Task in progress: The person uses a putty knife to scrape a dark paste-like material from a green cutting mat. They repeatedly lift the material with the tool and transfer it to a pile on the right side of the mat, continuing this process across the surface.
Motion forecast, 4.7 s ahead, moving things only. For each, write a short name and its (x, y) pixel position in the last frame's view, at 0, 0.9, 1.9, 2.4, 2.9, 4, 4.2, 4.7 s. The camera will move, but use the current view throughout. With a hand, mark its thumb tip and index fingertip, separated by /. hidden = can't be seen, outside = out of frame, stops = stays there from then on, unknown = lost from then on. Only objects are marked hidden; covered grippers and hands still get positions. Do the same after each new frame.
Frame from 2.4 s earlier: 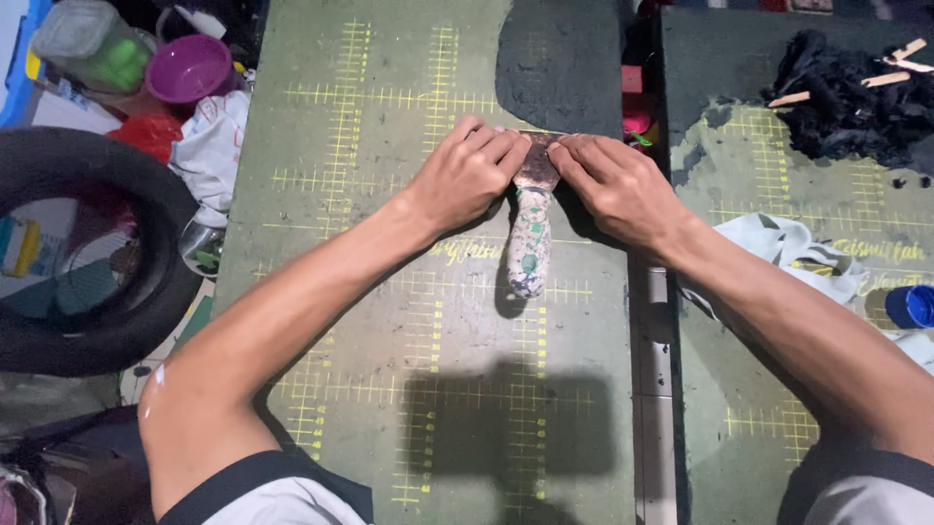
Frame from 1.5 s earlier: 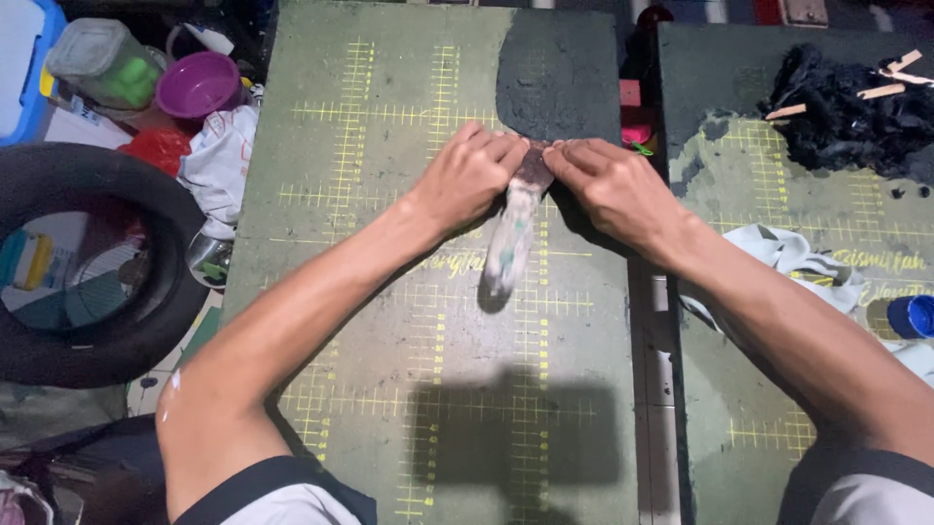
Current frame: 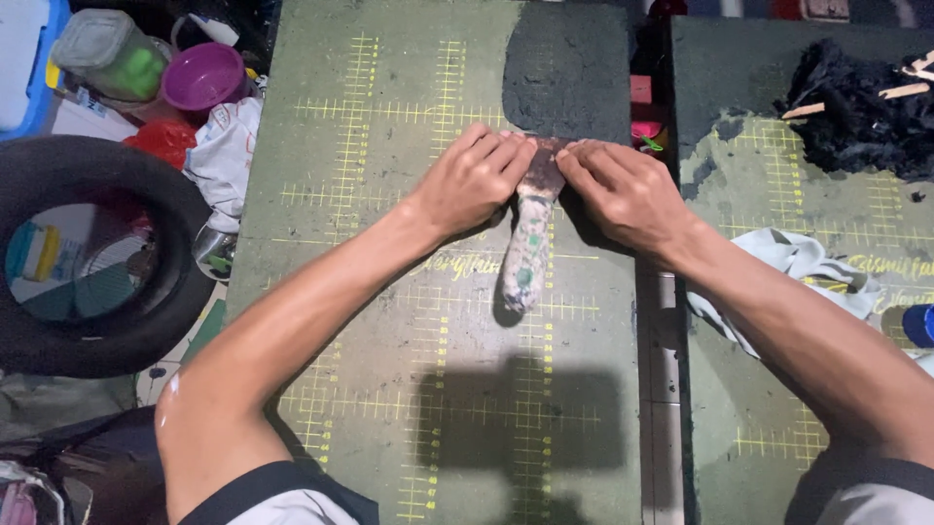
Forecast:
putty knife with paint-crusted handle: (533, 222) (514, 215) (499, 208) (491, 205) (484, 204) (477, 195) (475, 191) (471, 185)
left hand: (516, 155)/(529, 146) (514, 158)/(528, 142) (506, 152)/(514, 144) (507, 144)/(517, 137) (508, 147)/(517, 140) (500, 138)/(503, 141) (502, 130)/(502, 135) (496, 126)/(490, 135)
right hand: (575, 175)/(566, 162) (565, 171)/(558, 159) (568, 170)/(551, 160) (561, 168)/(551, 158) (562, 180)/(548, 168) (563, 170)/(550, 161) stops

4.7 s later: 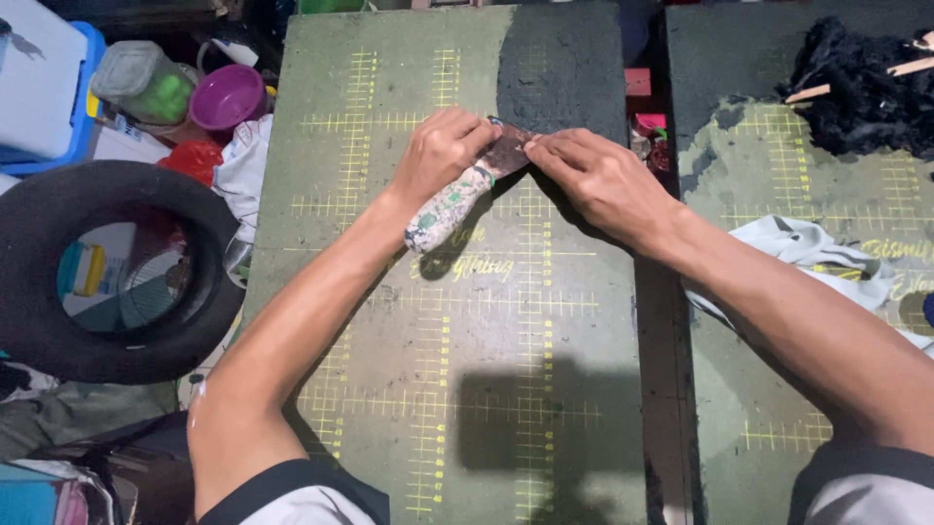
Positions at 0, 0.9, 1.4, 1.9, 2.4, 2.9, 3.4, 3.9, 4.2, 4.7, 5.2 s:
putty knife with paint-crusted handle: (467, 187) (457, 165) (516, 204) (530, 235) (529, 218) (534, 218) (534, 228) (543, 220) stops
left hand: (490, 127)/(485, 136) (500, 127)/(478, 110) (558, 160)/(544, 134) (562, 183)/(569, 173) (563, 167)/(568, 169) (571, 173)/(566, 174) stops
right hand: (549, 164)/(537, 156) (553, 158)/(563, 125) (610, 175)/(591, 135) (607, 207)/(606, 199) (608, 203)/(606, 194) (606, 201)/(606, 197) (609, 194)/(608, 188) stops

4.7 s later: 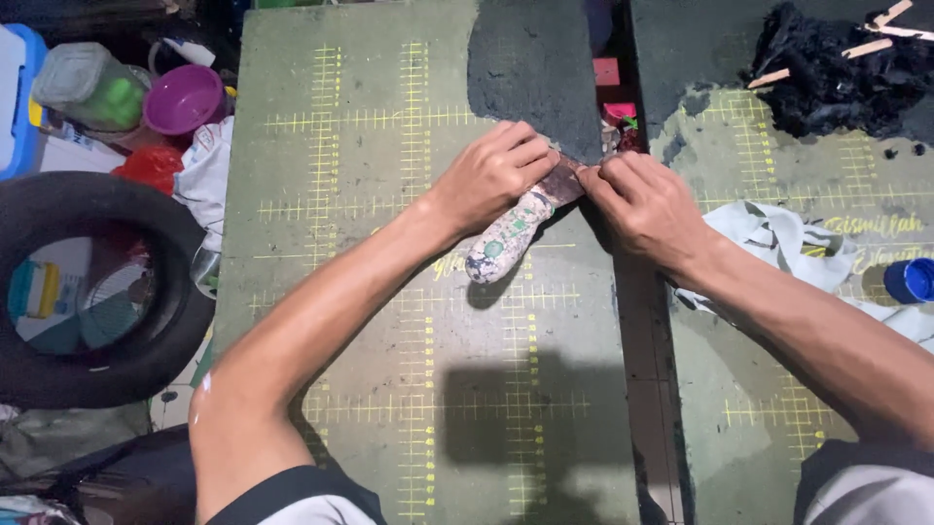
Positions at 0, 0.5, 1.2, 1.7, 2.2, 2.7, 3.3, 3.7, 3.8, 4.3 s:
putty knife with paint-crusted handle: (525, 216) (523, 213) (524, 211) (525, 216) (527, 215) (527, 208) (536, 212) (547, 234) (541, 228) (549, 254)
left hand: (553, 162)/(544, 165) (554, 164)/(546, 164) (553, 166)/(546, 167) (555, 161)/(545, 164) (557, 163)/(546, 167) (555, 158)/(545, 161) (553, 153)/(547, 158) (540, 154)/(564, 138) (550, 158)/(572, 147) (562, 187)/(574, 180)
right hand: (592, 185)/(587, 178) (592, 183)/(587, 179) (592, 187)/(586, 180) (593, 182)/(589, 178) (593, 178)/(587, 178) (597, 173)/(582, 173) (595, 164)/(582, 165) (630, 147)/(610, 144) (628, 158)/(614, 155) (606, 210)/(603, 195)

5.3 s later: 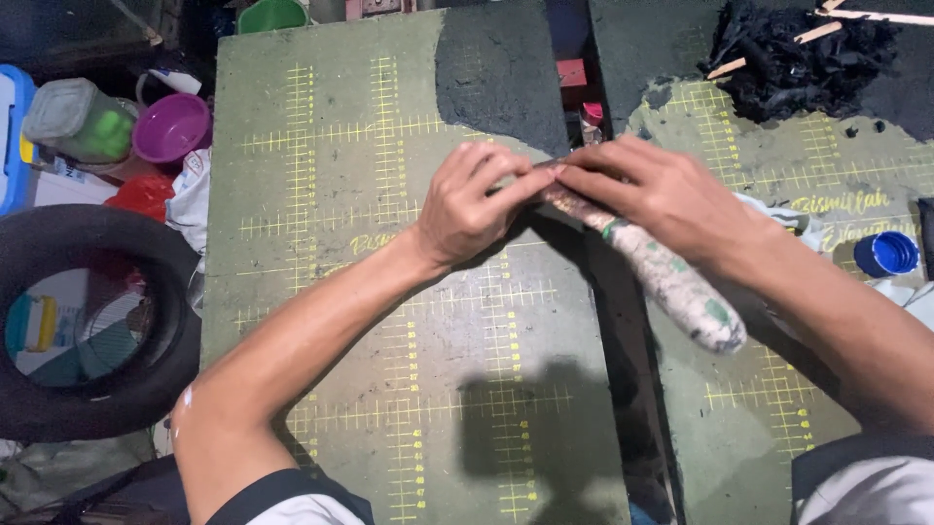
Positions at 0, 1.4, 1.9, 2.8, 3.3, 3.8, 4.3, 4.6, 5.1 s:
putty knife with paint-crusted handle: (630, 245) (618, 323) (612, 302) (627, 269) (639, 272) (650, 278) (664, 243) (712, 235) (752, 238)
left hand: (545, 192)/(549, 176) (551, 208)/(547, 149) (549, 203)/(546, 157) (549, 197)/(546, 157) (551, 194)/(551, 157) (547, 192)/(548, 158) (545, 193)/(555, 167) (550, 187)/(548, 186) (572, 195)/(581, 200)
right hand: (586, 198)/(570, 181) (644, 268)/(589, 232) (628, 251)/(589, 215) (622, 248)/(601, 207) (596, 240)/(588, 204) (599, 239)/(595, 211) (602, 217)/(612, 198) (629, 200)/(640, 196) (675, 179)/(682, 177)

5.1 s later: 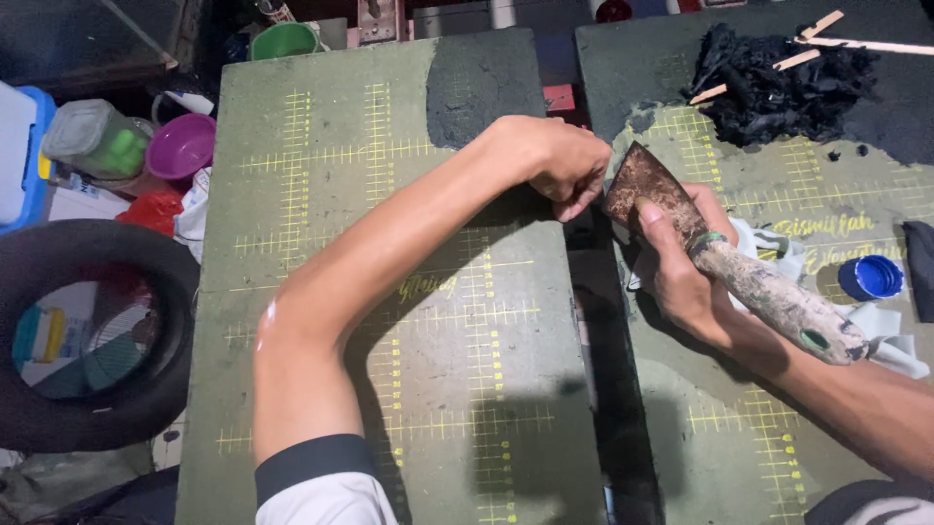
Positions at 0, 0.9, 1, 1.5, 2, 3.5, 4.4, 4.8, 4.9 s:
putty knife with paint-crusted handle: (725, 260) (728, 263) (727, 264) (726, 265) (719, 262) (715, 262) (517, 269) (435, 229) (429, 225)
left hand: (557, 215)/(566, 221) (577, 216)/(571, 213) (576, 213)/(569, 210) (581, 164)/(563, 163) (545, 180)/(550, 162) (519, 149)/(523, 139) (424, 127)/(433, 127) (425, 133)/(433, 135) (426, 133)/(433, 135)
right hand: (649, 202)/(657, 200) (649, 214)/(652, 202) (647, 214)/(652, 202) (642, 214)/(648, 203) (635, 205)/(640, 200) (629, 208)/(632, 205) (533, 221)/(492, 197) (462, 185)/(443, 166) (458, 183)/(442, 165)

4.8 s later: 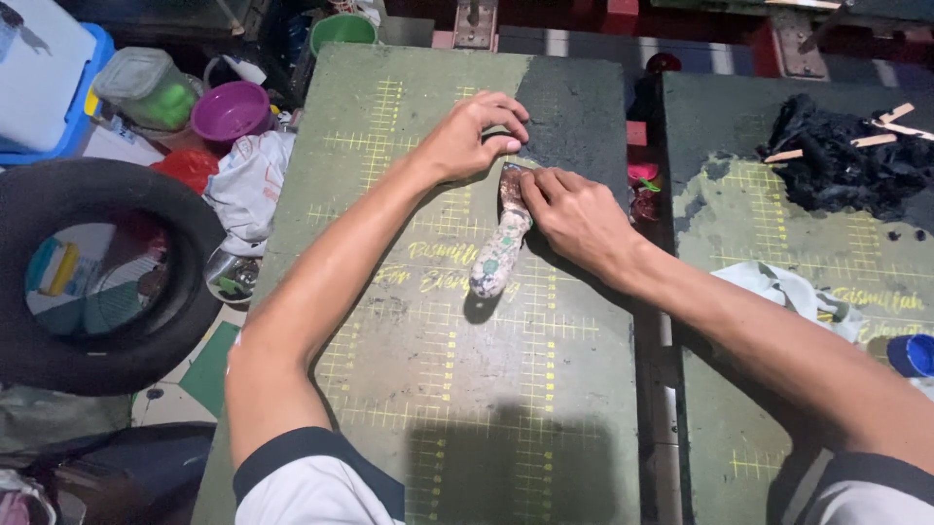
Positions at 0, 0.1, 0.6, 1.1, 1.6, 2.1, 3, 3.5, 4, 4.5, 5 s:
putty knife with paint-crusted handle: (508, 233) (504, 229) (508, 219) (500, 216) (494, 209) (496, 207) (503, 210) (503, 206) (539, 164) (517, 215) (517, 200)
right hand: (544, 197)/(530, 175) (541, 193)/(530, 174) (541, 182)/(539, 176) (532, 185)/(529, 171) (533, 176)/(531, 170) (530, 174)/(534, 170) (539, 179)/(544, 182) (538, 182)/(546, 184) (552, 176)/(559, 177) (546, 190)/(546, 184) (558, 179)/(557, 176)

